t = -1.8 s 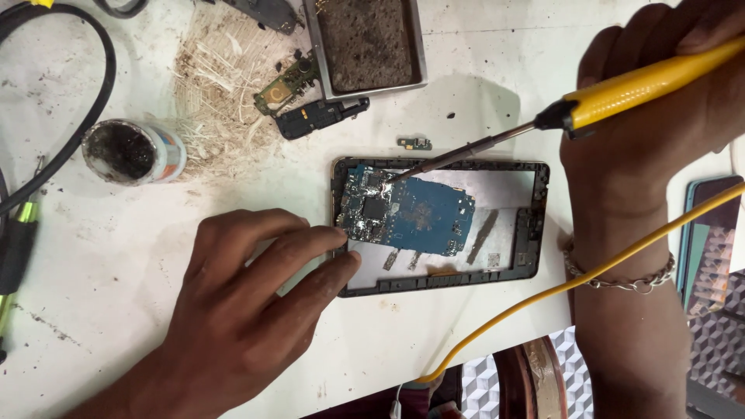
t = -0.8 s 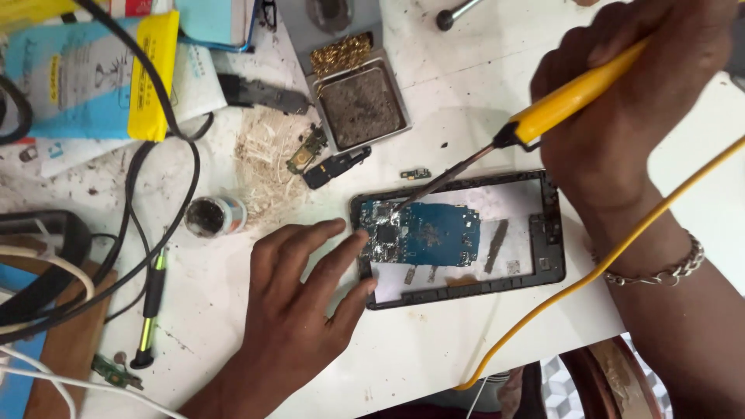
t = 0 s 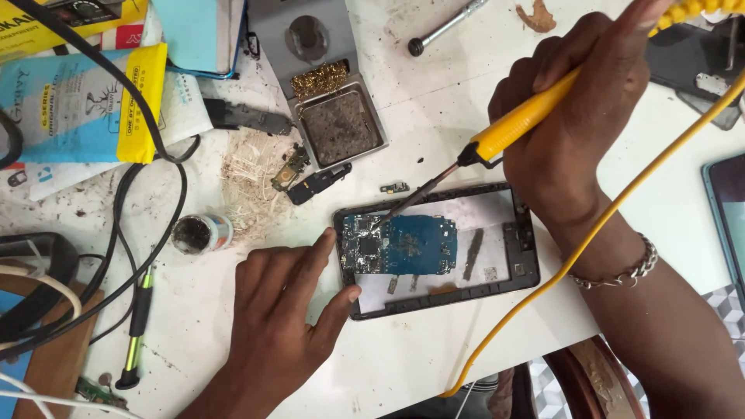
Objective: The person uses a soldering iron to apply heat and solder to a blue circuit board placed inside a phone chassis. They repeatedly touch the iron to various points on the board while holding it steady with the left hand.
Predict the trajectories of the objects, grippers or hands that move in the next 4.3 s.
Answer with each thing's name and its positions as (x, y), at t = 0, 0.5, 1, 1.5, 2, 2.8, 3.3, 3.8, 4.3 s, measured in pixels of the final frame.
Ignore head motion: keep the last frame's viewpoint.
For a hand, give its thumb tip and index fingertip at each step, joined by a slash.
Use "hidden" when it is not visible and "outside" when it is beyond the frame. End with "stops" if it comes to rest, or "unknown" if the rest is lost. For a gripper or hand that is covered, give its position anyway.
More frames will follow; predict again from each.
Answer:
yellow soldering iron: (503, 134) (503, 137) (497, 141) (501, 140) (490, 144) (479, 144) (483, 140) stops
left hand: (354, 293)/(327, 232) (347, 290)/(332, 233) (344, 286)/(336, 237) stops
right hand: (647, 51)/(563, 106) (650, 64)/(565, 110) (641, 67)/(561, 114) (648, 69)/(566, 117) (640, 64)/(557, 115) (617, 61)/(543, 115) (618, 70)/(545, 106) (618, 65)/(545, 111) (619, 66)/(542, 101)

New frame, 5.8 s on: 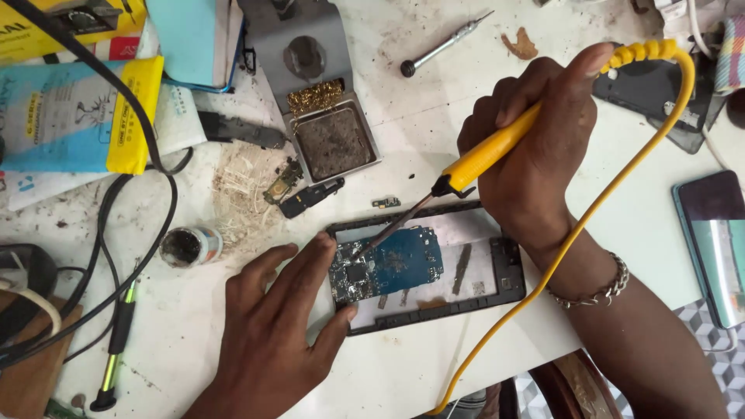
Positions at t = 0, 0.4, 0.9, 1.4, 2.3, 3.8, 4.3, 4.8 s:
right hand: (611, 68)/(527, 135) (604, 68)/(523, 131) (613, 80)/(535, 137) (615, 80)/(541, 142) (598, 85)/(531, 139) (605, 81)/(525, 119) (599, 83)/(522, 118) (603, 92)/(530, 136)

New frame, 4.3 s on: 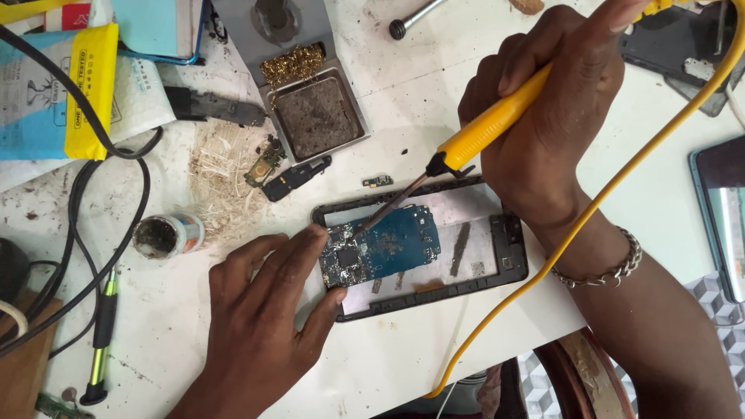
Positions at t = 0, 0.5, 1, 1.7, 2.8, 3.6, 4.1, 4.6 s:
right hand: (624, 43)/(528, 89) (627, 54)/(537, 110) (627, 49)/(542, 104) (621, 48)/(534, 95) (596, 56)/(524, 64) (605, 55)/(522, 91) (598, 55)/(526, 88) (608, 36)/(527, 79)

